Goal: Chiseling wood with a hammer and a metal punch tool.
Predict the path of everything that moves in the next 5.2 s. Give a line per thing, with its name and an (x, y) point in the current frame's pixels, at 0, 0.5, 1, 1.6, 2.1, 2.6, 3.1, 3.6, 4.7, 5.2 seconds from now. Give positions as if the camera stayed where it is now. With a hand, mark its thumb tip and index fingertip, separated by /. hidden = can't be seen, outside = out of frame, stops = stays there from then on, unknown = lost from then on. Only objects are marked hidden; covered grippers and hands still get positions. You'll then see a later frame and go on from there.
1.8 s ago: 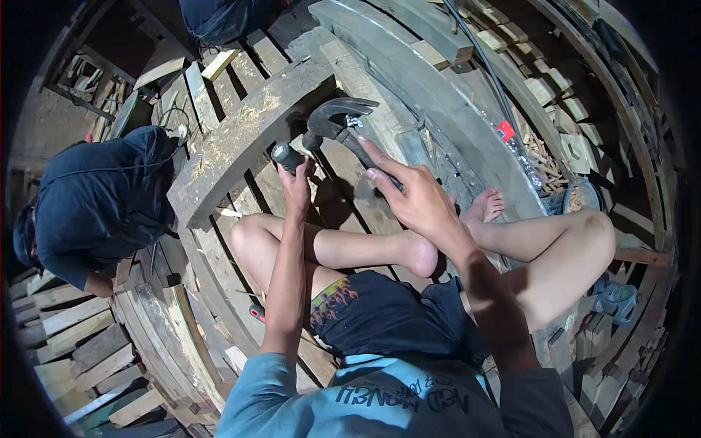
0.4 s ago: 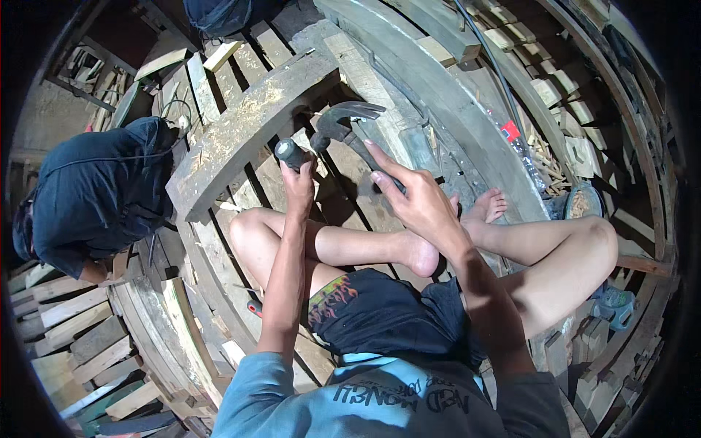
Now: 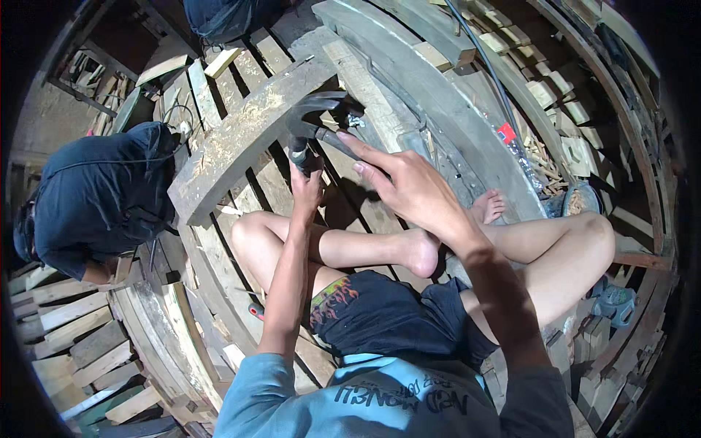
claw hammer with black grip: (342, 145) (318, 156) (328, 103) (331, 158) (348, 121) (365, 210) (368, 214) (368, 214) (356, 96) (371, 128)
chisel with dark round handle: (303, 160) (304, 168) (304, 162) (299, 169) (301, 161) (291, 162) (280, 166) (280, 165) (310, 158) (300, 163)
left hand: (320, 161)/(308, 149) (318, 163)/(309, 149) (320, 161)/(310, 151) (315, 162)/(304, 148) (314, 162)/(306, 156) (302, 158)/(301, 160) (284, 155)/(287, 161) (290, 156)/(291, 161) (323, 159)/(315, 150) (311, 161)/(307, 158)
right hand: (366, 168)/(349, 141) (354, 176)/(327, 146) (348, 146)/(331, 102) (355, 172)/(332, 140) (359, 154)/(350, 115) (364, 211)/(364, 188) (367, 216)/(368, 196) (367, 216)/(369, 195) (378, 122)/(371, 77) (373, 158)/(370, 116)

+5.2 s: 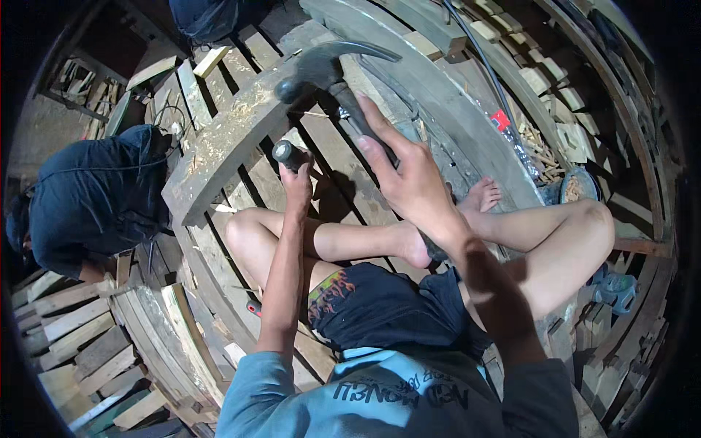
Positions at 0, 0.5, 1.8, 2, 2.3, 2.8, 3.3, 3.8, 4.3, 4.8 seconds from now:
claw hammer with black grip: (359, 118) (365, 202) (371, 203) (370, 204) (370, 205) (371, 205) (371, 198) (312, 99) (317, 147) (345, 143)
chisel with dark round handle: (292, 158) (264, 168) (279, 162) (284, 162) (290, 161) (292, 161) (297, 158) stops
left hand: (303, 155)/(299, 152) (265, 159)/(272, 164) (291, 154)/(290, 156) (298, 156)/(295, 155) (304, 163)/(298, 154) (307, 165)/(297, 154) (312, 157)/(307, 151) (311, 158)/(303, 145) (312, 155)/(307, 147) (310, 158)/(305, 153)
right hand: (362, 148)/(358, 107) (366, 210)/(365, 188) (371, 211)/(372, 188) (370, 212)/(370, 188) (371, 212)/(371, 189) (372, 211)/(372, 188) (374, 204)/(375, 179) (346, 138)/(329, 92) (343, 169)/(317, 136) (358, 170)/(346, 129)

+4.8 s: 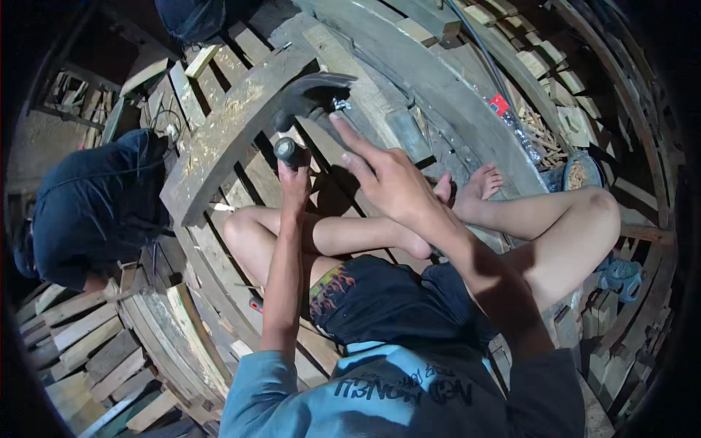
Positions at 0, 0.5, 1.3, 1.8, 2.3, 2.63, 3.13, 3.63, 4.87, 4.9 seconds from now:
claw hammer with black grip: (337, 138) (359, 196) (361, 197) (359, 197) (359, 197) (364, 193) (335, 49) (334, 114) (317, 136) (319, 135)
chisel with dark round handle: (294, 157) (270, 161) (278, 158) (295, 150) (294, 140) (302, 142) (304, 142) (306, 144) (287, 156) (289, 158)
left hand: (305, 154)/(301, 149) (279, 151)/(284, 157) (291, 152)/(290, 154) (308, 153)/(301, 143) (306, 145)/(299, 133) (313, 150)/(305, 134) (315, 151)/(303, 130) (317, 152)/(306, 132) (301, 157)/(294, 143) (302, 156)/(296, 143)
right hand: (352, 164)/(337, 123) (359, 203)/(357, 179) (360, 205)/(360, 180) (360, 205)/(359, 180) (359, 205)/(359, 179) (365, 197)/(366, 172) (358, 101)/(350, 49) (357, 132)/(348, 90) (347, 159)/(321, 127) (346, 155)/(322, 120)

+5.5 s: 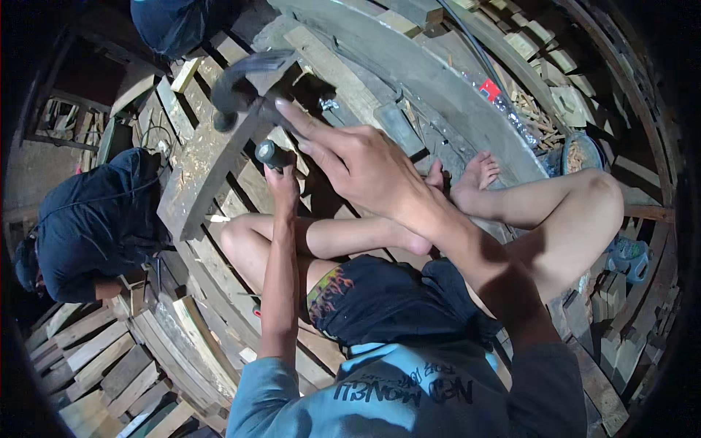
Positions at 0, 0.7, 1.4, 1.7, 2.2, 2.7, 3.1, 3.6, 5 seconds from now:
claw hammer with black grip: (287, 125) (351, 145) (366, 191) stops
chisel with dark round handle: (278, 159) (261, 160) (221, 179) (217, 171) (192, 177) (187, 178) (185, 177) (187, 173) (248, 154)
small pale wood block: hidden (283, 152) (283, 152) (283, 152) (270, 162) (276, 159) (275, 159) (271, 160) (288, 144)
left hand: (287, 151)/(278, 140) (271, 155)/(273, 154) (214, 169)/(220, 172) (216, 160)/(223, 162) (204, 165)/(210, 167) (204, 164)/(209, 166) (206, 162)/(211, 164) (209, 159)/(210, 163) (258, 162)/(244, 156)
right hand: (315, 149)/(287, 108) (348, 152)/(345, 123) (368, 197)/(371, 180) (305, 189)/(320, 166) (321, 150)/(295, 134) (328, 145)/(299, 145) (328, 145)/(299, 139) (301, 141)/(296, 136) (370, 206)/(369, 179)

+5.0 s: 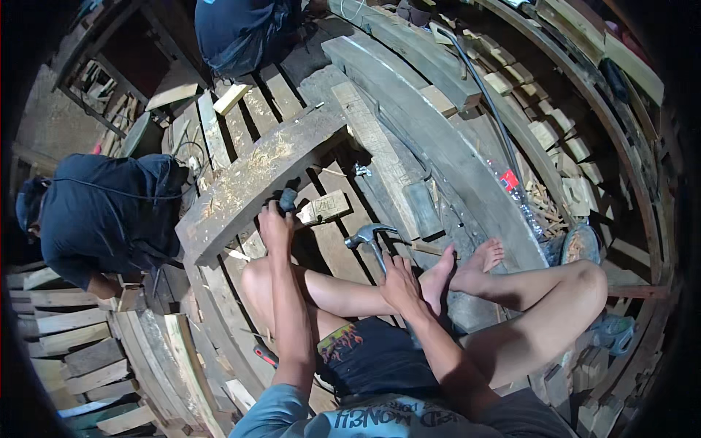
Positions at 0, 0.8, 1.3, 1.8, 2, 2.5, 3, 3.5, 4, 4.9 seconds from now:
chisel with dark round handle: (284, 206) (275, 219) stops
small pale wood block: (319, 209) (319, 209) (319, 209) (319, 209) (319, 209) (319, 209) (319, 201) (317, 189) (325, 194) (330, 204)
left hand: (287, 212)/(274, 203) (317, 196)/(314, 195) (322, 199)/(317, 196) (301, 198)/(300, 191) (321, 203)/(315, 196) (313, 191)/(309, 197) (316, 216)/(301, 198) (324, 204)/(300, 191) (319, 211)/(310, 194) (326, 203)/(311, 206)

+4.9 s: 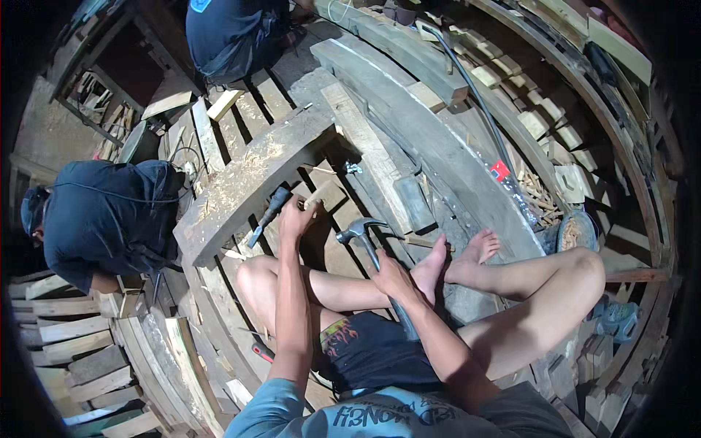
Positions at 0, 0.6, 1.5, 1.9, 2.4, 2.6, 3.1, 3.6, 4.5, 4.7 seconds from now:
claw hammer with black grip: (375, 258) (375, 260) (378, 260) (376, 259) (391, 265) (404, 242) (428, 225) (413, 248) (426, 247) (426, 256)
small pale wood block: (321, 200) (317, 193) (329, 203) (326, 206) (334, 218) (327, 218) (327, 218) (328, 221) (354, 191) (346, 202)
left hand: (318, 201)/(304, 204) (310, 206)/(298, 195) (317, 220)/(320, 202) (319, 226)/(317, 209) (320, 231)/(320, 216) (304, 219)/(305, 205) (239, 188)/(246, 174) (323, 240)/(312, 216) (331, 200)/(329, 198) (328, 209)/(326, 206)
right hand: (373, 266)/(378, 255) (372, 265)/(379, 252) (373, 264)/(379, 252) (371, 265)/(379, 250) (379, 246)/(377, 244) (395, 220)/(396, 220) (425, 202)/(426, 202) (409, 228)/(408, 227) (428, 222)/(422, 222) (419, 225)/(412, 226)

